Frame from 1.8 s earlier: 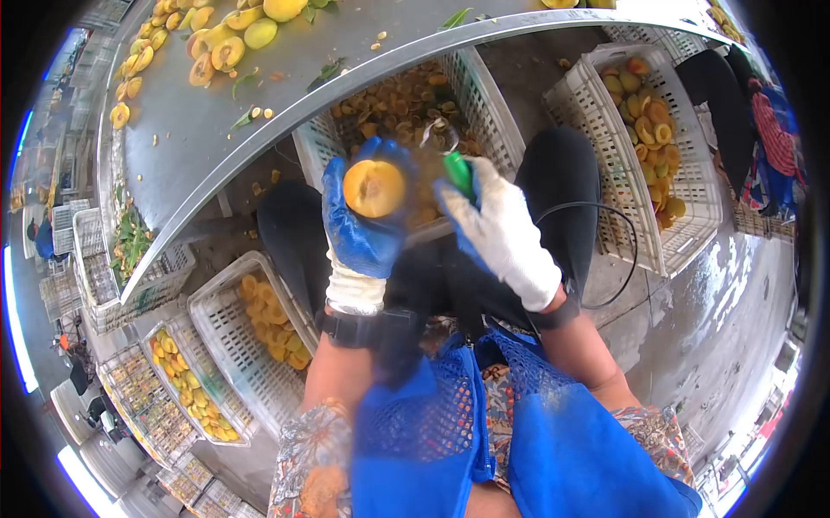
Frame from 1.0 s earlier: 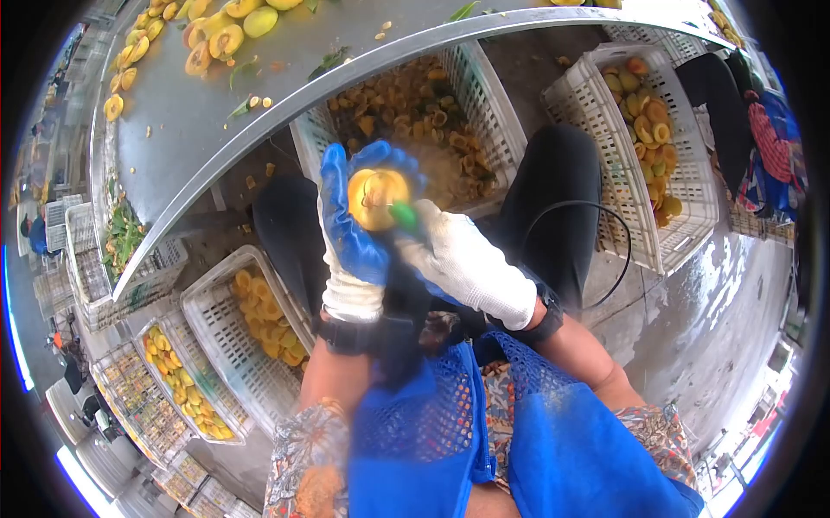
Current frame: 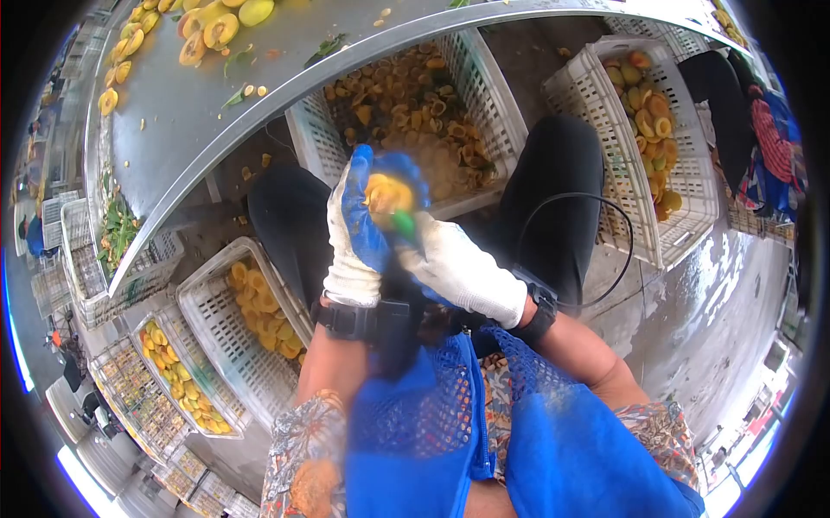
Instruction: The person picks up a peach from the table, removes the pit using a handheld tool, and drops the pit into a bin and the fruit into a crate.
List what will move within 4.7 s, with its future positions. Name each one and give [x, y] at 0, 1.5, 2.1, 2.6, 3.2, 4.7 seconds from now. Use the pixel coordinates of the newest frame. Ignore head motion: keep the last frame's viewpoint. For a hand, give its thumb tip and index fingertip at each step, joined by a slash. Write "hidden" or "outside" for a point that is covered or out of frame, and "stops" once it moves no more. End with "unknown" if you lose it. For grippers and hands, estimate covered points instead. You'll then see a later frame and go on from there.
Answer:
green-handled pitting tool: [401, 223] [399, 233] [400, 237] [416, 204] [423, 166] [436, 144]
orange peach half: [388, 196] [402, 202] [396, 216] [418, 175] [254, 242] hidden
orange peach half: [192, 49] [192, 49] [192, 49] [192, 49] [192, 49] [171, 44]
left hand: [357, 157]/[392, 167] [389, 142]/[416, 178] [422, 161]/[425, 209] [398, 117]/[431, 141] [198, 214]/[244, 192] [162, 35]/[170, 35]
right hand: [396, 246]/[413, 238] [401, 245]/[401, 273] [416, 241]/[408, 271] [435, 202]/[427, 223] [419, 190]/[428, 150] [430, 165]/[433, 147]

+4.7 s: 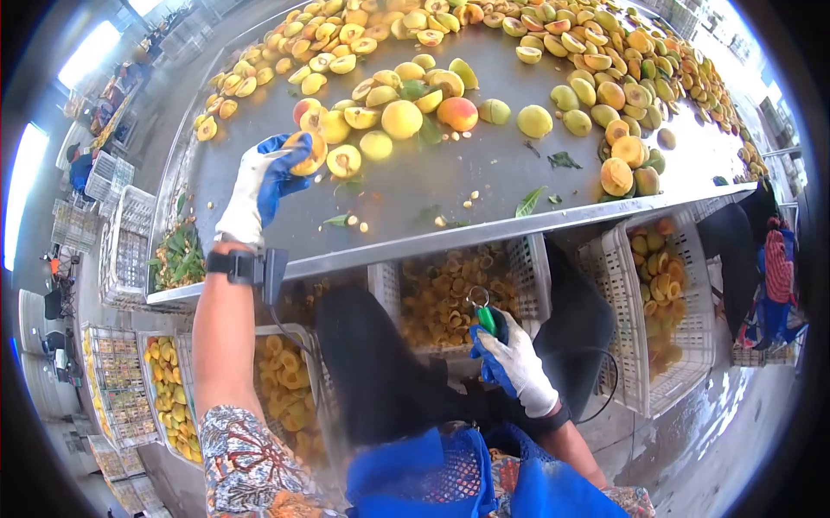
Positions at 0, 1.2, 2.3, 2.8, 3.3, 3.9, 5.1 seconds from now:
green-handled pitting tool: [485, 316] [431, 364] [454, 366] [471, 346] [481, 332] [483, 329] [428, 366]
orange peach half: [306, 153] [426, 347] [447, 333] [309, 364] hidden hidden hidden
yellow peach half: [344, 161] [344, 161] [344, 161] [344, 161] [346, 160] [352, 264] [419, 344]
left hand: [304, 143]/[305, 140] [405, 305]/[444, 314] [430, 288]/[458, 302] [284, 319]/[309, 323] [340, 157]/[324, 153] [327, 248]/[362, 233] [396, 310]/[434, 318]
right hand: [478, 333]/[482, 315] [424, 384]/[437, 375] [468, 369]/[456, 391] [468, 360]/[481, 351] [475, 345]/[484, 340] [472, 345]/[472, 340] [420, 386]/[432, 386]

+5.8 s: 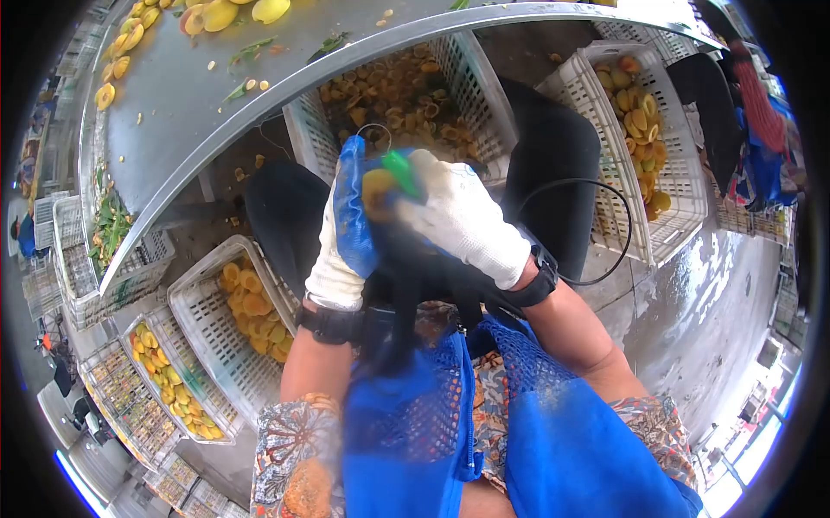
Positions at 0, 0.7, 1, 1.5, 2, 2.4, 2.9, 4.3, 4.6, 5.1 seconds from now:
green-handled pitting tool: [396, 166] [435, 146] [413, 192] [414, 189] [406, 210] [399, 215] [395, 223] [433, 200] [436, 161] [437, 189]
yellow peach half: [379, 193] [380, 164] [377, 163] [384, 169] [389, 186] [384, 190] [382, 203] [384, 173] [286, 206] hidden
left hand: [344, 157]/[383, 151] [337, 141]/[386, 128] [331, 134]/[384, 117] [352, 150]/[391, 123] [354, 144]/[399, 153] [353, 157]/[396, 161] [358, 157]/[396, 176] [342, 141]/[384, 141] [234, 179]/[278, 161] [191, 90]/[174, 83]
right hand: [401, 200]/[410, 178] [416, 174]/[433, 161] [408, 215]/[424, 211] [408, 210]/[420, 208] [399, 229]/[406, 233] [394, 235]/[403, 241] [391, 233]/[397, 267] [446, 198]/[441, 230] [430, 185]/[434, 177] [437, 204]/[442, 182]

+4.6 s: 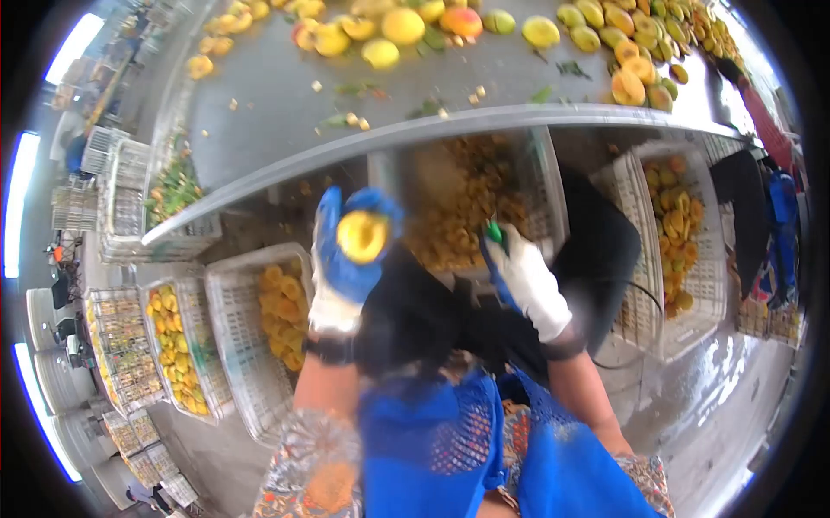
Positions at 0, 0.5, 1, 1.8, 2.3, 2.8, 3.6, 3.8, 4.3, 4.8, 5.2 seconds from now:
green-handled pitting tool: [493, 232] [486, 256] [512, 216] [438, 244] [442, 249] [443, 270] [451, 275] [449, 272] [490, 248] [487, 268] [525, 234]
pale yellow peach half: [380, 53] [380, 53] [388, 52] [424, 214] [428, 219] [433, 242] [448, 254] [450, 247] [426, 218] [275, 302] hidden
green leaf scraps: [425, 109] [425, 109] [425, 109] [425, 109] [425, 109] [425, 109] [425, 109] [425, 109] [425, 109] [425, 109] [383, 119]
left hand: [325, 198]/[367, 196] [307, 108]/[290, 94] [381, 31]/[394, 32] [387, 179]/[442, 185] [394, 190]/[444, 194] [428, 204]/[455, 227] [470, 222]/[471, 252] [456, 210]/[472, 236] [407, 186]/[442, 193] [261, 256]/[250, 250] [574, 81]/[578, 59]
right hand: [483, 251]/[488, 245] [484, 268]/[492, 250] [502, 230]/[512, 217] [427, 267]/[443, 255] [431, 271]/[445, 269] [435, 284]/[431, 305] [459, 283]/[446, 309] [462, 276]/[451, 297] [488, 259]/[469, 278] [485, 278]/[494, 272] [522, 244]/[523, 244]

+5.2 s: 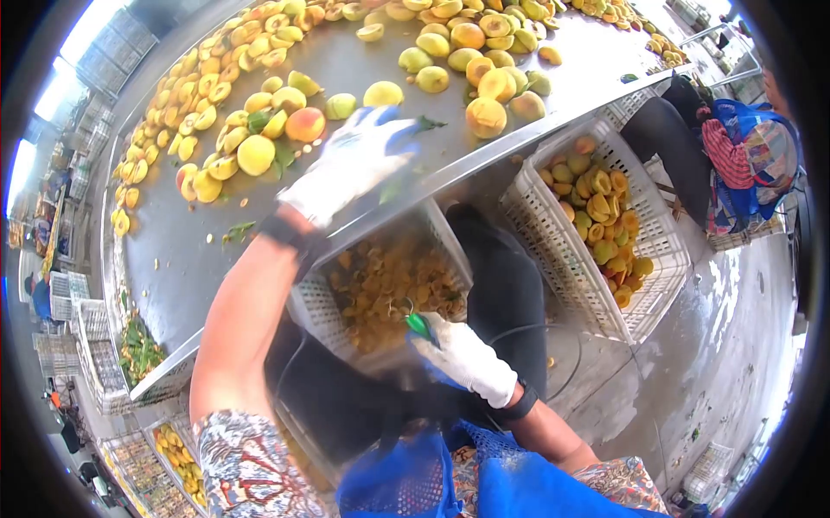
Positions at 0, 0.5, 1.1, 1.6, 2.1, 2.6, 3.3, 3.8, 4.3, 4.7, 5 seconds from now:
green-handled pitting tool: [416, 324] [422, 308] [416, 302] [399, 311] [404, 305] [409, 304] [387, 324] [328, 365] [351, 367] stops
red-blushed peach half: [188, 180] [188, 180] [188, 180] [188, 180] [188, 180] [181, 189] [165, 214] [298, 336] [327, 344] [336, 348] [343, 349]
large yellow peach: [255, 154] [255, 154] [255, 154] [255, 154] [265, 182] [290, 233] stops
red and yellow peach: [305, 124] [305, 124] [305, 124] [305, 124] [324, 133] [336, 135] stops
yellow-green peach half: hidden hidden hidden hidden [198, 173] [209, 187] [231, 232] stops
yellow peach half: [206, 185] [206, 185] [206, 185] [206, 185] [197, 204] [206, 270] stops
yellow peach half: hidden hidden hidden hidden [285, 145] [320, 194] stops
green leaf scraps: [265, 262] [233, 287] hidden hidden hidden hidden hidden hidden hidden hidden hidden
left hand: [409, 156]/[410, 125] [226, 297]/[227, 294] [266, 224]/[267, 200] [195, 152]/[186, 136] [279, 120]/[269, 109] [198, 167]/[184, 161] [134, 231]/[152, 190] [249, 349]/[280, 305] [277, 342]/[298, 319] [294, 332]/[327, 315] [309, 328]/[337, 321]
right hand: [412, 338]/[420, 330] [419, 321]/[422, 314] [414, 321]/[415, 311] [393, 324]/[400, 316] [401, 317]/[403, 307] [406, 317]/[409, 314] [382, 340]/[392, 327] [327, 388]/[334, 365] [349, 389]/[359, 372] [349, 388]/[363, 373] [352, 391]/[366, 378]

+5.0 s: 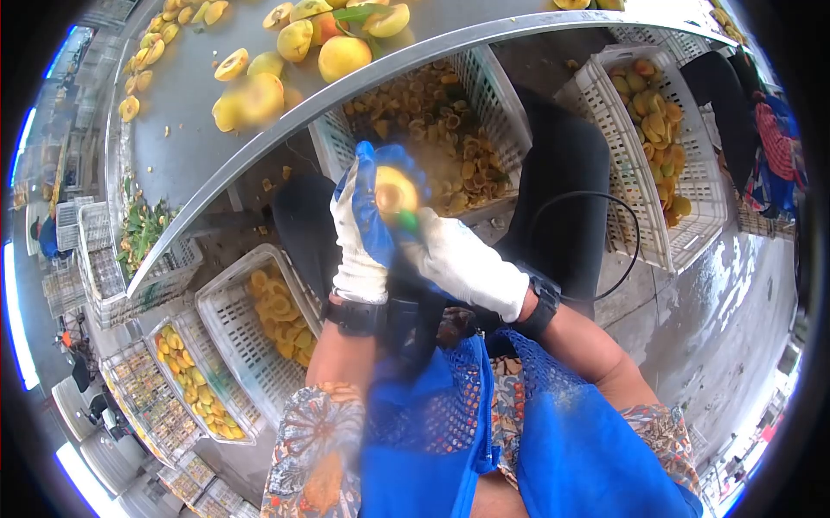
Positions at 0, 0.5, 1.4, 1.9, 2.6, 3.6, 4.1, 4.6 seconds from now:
green-handled pitting tool: [407, 221] [406, 213] [407, 223] [411, 230] [410, 240] [449, 201] [456, 188] [418, 114]
red-blushed peach half: [394, 193] [389, 185] [391, 200] [402, 208] [406, 218] hidden hidden hidden
orange peach half: [262, 98] [262, 98] [262, 98] [262, 98] [262, 98] [262, 98] [280, 95] [382, 139]
left hand: [360, 154]/[393, 155] [343, 152]/[384, 144] [353, 166]/[389, 163] [377, 171]/[403, 174] [394, 168]/[421, 187] [219, 280]/[202, 280] [280, 108]/[266, 73] [392, 141]/[365, 102]
right hand: [401, 246]/[418, 232] [398, 234]/[417, 225] [402, 244]/[420, 234] [405, 251]/[420, 251] [411, 248]/[407, 286] [447, 213]/[463, 202] [449, 202]/[464, 188] [419, 134]/[403, 134]

